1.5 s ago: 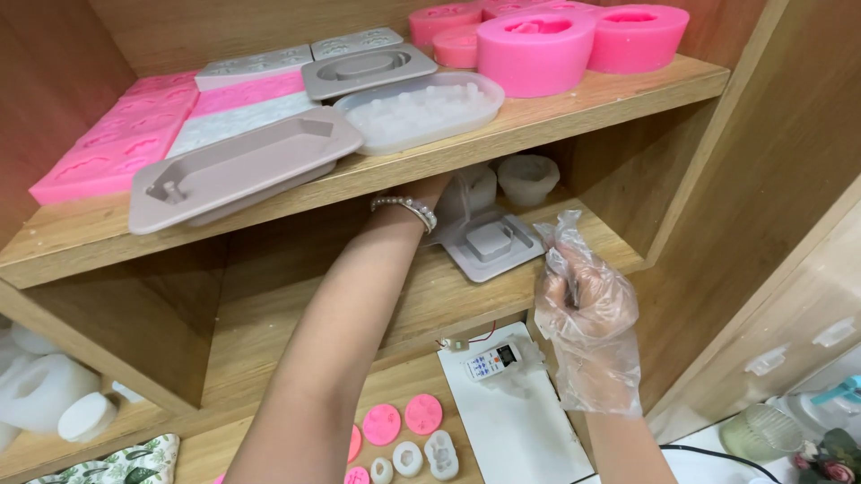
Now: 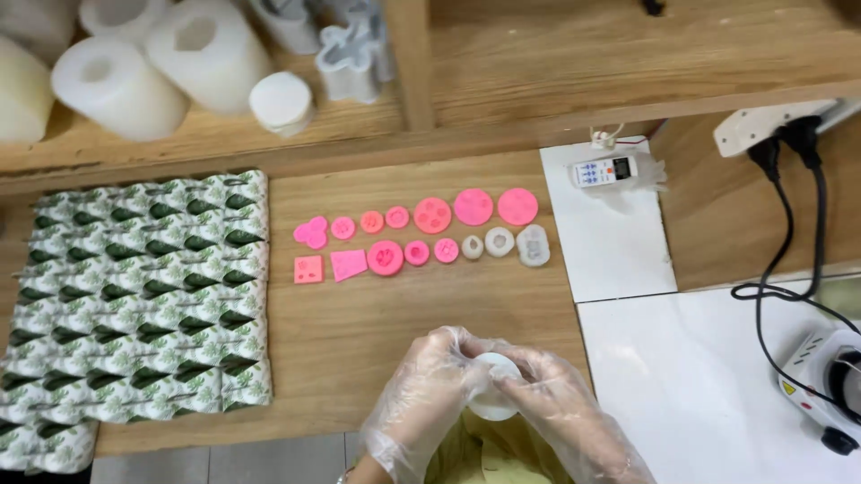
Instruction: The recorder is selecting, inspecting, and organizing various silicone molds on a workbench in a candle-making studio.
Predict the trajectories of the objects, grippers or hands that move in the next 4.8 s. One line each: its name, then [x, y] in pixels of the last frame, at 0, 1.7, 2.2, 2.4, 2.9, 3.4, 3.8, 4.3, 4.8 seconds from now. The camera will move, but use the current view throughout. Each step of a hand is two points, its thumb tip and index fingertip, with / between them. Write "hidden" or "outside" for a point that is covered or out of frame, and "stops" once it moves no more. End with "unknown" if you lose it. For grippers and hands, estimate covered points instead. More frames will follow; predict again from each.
small round translucent silicone mold: [492, 384] [294, 297] [313, 285] stops
round white silicone mold: outside outside outside outside outside outside outside outside [839, 145]
left hand: [496, 363]/[490, 356] [278, 302]/[275, 302] unknown
right hand: [493, 375]/[490, 353] [426, 386]/[433, 357] unknown

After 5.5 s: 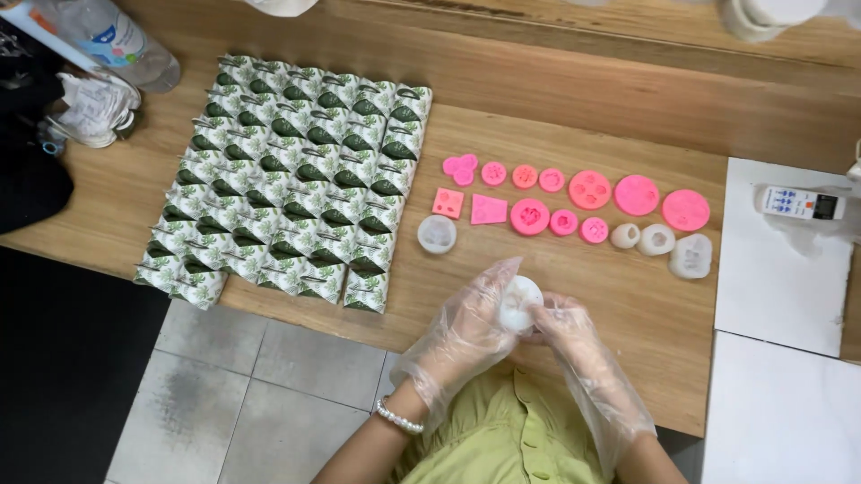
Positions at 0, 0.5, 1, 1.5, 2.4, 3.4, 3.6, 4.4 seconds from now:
small round translucent silicone mold: [436, 234] [441, 248] [442, 256] [434, 249] hidden hidden hidden [460, 258]
round white silicone mold: [518, 304] [485, 264] [475, 261] [484, 261] stops
left hand: [522, 322]/[515, 256] [452, 283]/[441, 255] [434, 266]/[437, 253] [452, 276]/[438, 258] outside outside outside outside
right hand: [534, 304]/[524, 302] [493, 266]/[488, 265] [488, 266]/[477, 266] [495, 263]/[495, 267] outside outside outside outside

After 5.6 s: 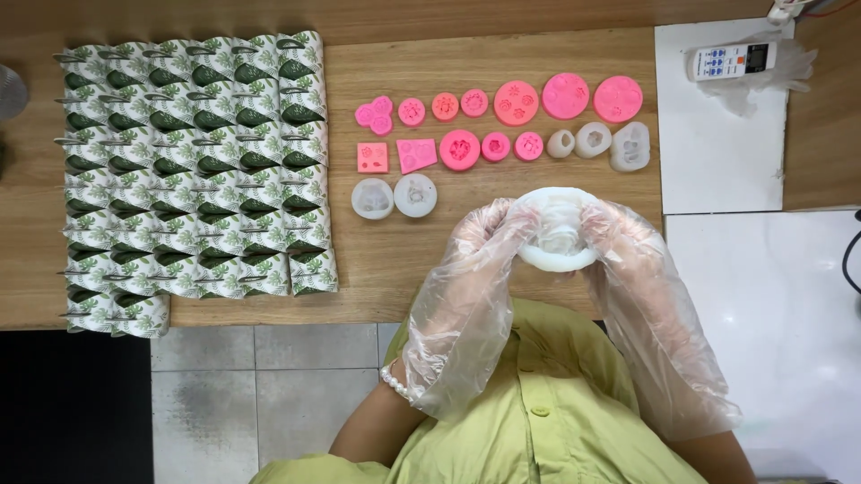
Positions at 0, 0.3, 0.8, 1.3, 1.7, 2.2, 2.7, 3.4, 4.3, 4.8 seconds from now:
translucent rose silicone mold: [556, 229] [557, 225] [578, 234] [639, 264] [657, 360] [672, 341] [610, 250] [657, 220] [659, 234] [594, 253]
left hand: [531, 215]/[548, 216] [528, 214]/[545, 212] [545, 218]/[558, 215] [614, 248]/[631, 249] [638, 333]/[644, 334] [649, 312]/[665, 310] [589, 241]/[606, 220] [610, 202]/[620, 181] [608, 255]/[644, 216] [578, 239]/[588, 226]
right hand: [593, 214]/[569, 206] [599, 215]/[582, 204] [613, 228]/[598, 209] [663, 273]/[656, 248] [653, 373]/[665, 360] [671, 349]/[668, 342] [640, 264]/[648, 255] [635, 259]/[653, 212] [641, 255]/[618, 229] [598, 251]/[571, 253]

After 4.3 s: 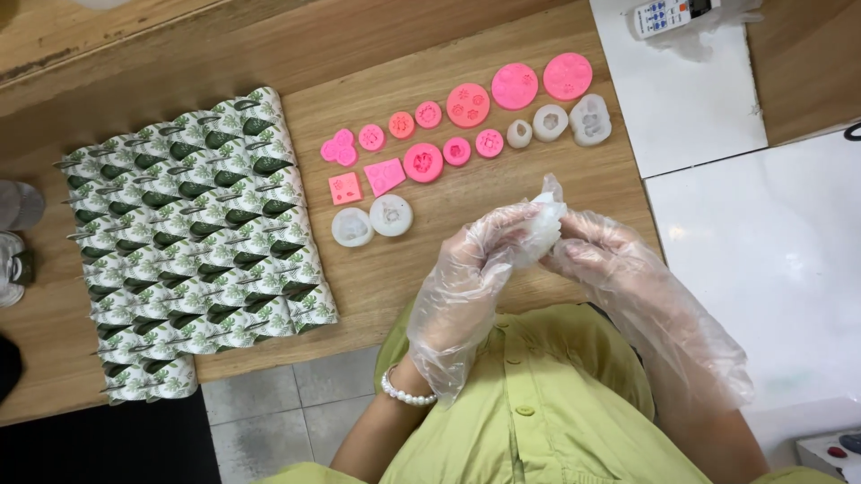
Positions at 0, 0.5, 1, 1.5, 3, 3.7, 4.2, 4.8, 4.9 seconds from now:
translucent rose silicone mold: [538, 231] [520, 256] [579, 239] [583, 232] [561, 212] [548, 208] [545, 202] [560, 210] [560, 211]
left hand: [515, 257]/[538, 212] [511, 242]/[522, 226] [582, 233]/[591, 219] [568, 260]/[596, 258] [543, 188]/[558, 185] [555, 200]/[560, 181] [535, 174]/[543, 169] [555, 185]/[549, 181] [553, 186]/[552, 180]
right hand: [558, 249]/[537, 226] [535, 249]/[517, 255] [573, 252]/[560, 246] [599, 246]/[594, 243] [533, 231]/[559, 208] [531, 218]/[544, 206] [540, 229]/[564, 199] [569, 216]/[572, 201] [559, 218]/[565, 201]

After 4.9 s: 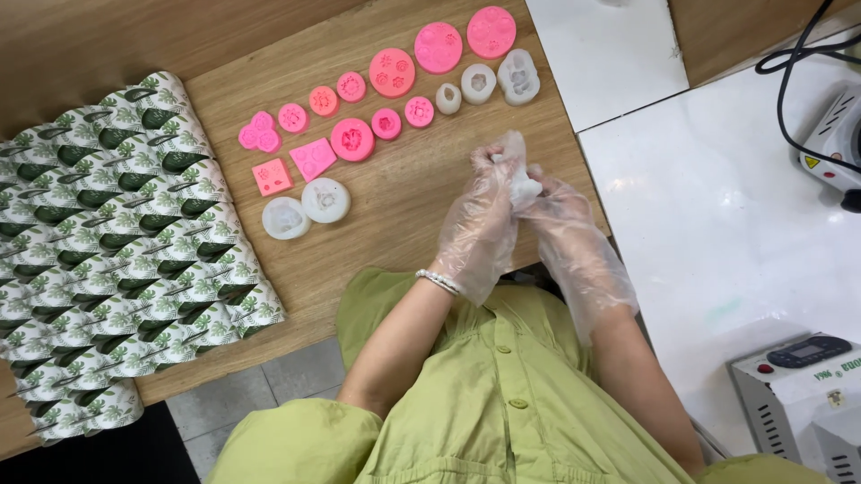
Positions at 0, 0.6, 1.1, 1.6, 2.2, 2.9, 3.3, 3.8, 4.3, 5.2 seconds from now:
translucent rose silicone mold: [522, 187] [529, 189] [536, 172] [535, 177] [534, 163] [521, 161] [535, 166] [534, 189] [577, 182] [456, 183]
left hand: [512, 163]/[510, 154] [516, 167]/[531, 169] [537, 173]/[540, 163] [539, 176]/[555, 155] [532, 165]/[524, 156] [531, 177]/[518, 168] [532, 193]/[515, 184] [522, 197]/[519, 190] [552, 231]/[558, 206] [510, 184]/[528, 157]
right hand: [522, 195]/[527, 173] [542, 193]/[548, 183] [546, 173]/[556, 165] [542, 180]/[550, 159] [543, 170]/[559, 159] [557, 189]/[564, 183] [580, 215]/[603, 214] [581, 217]/[582, 204] [627, 185]/[627, 170] [571, 175]/[599, 166]

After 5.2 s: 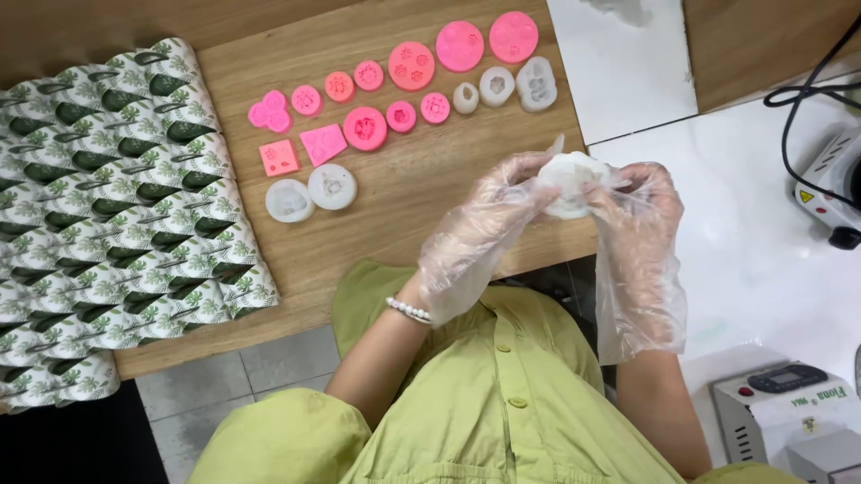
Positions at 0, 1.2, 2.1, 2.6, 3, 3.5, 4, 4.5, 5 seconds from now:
translucent rose silicone mold: [572, 184] [375, 190] [375, 170] stops
grey square silicone mold: hidden hidden hidden hidden hidden hidden [505, 159] [441, 160] [434, 166]
left hand: [538, 188]/[554, 163] [350, 262]/[363, 263] unknown
right hand: [586, 186]/[615, 181] [407, 169]/[408, 167] [739, 133]/[690, 92] outside unknown

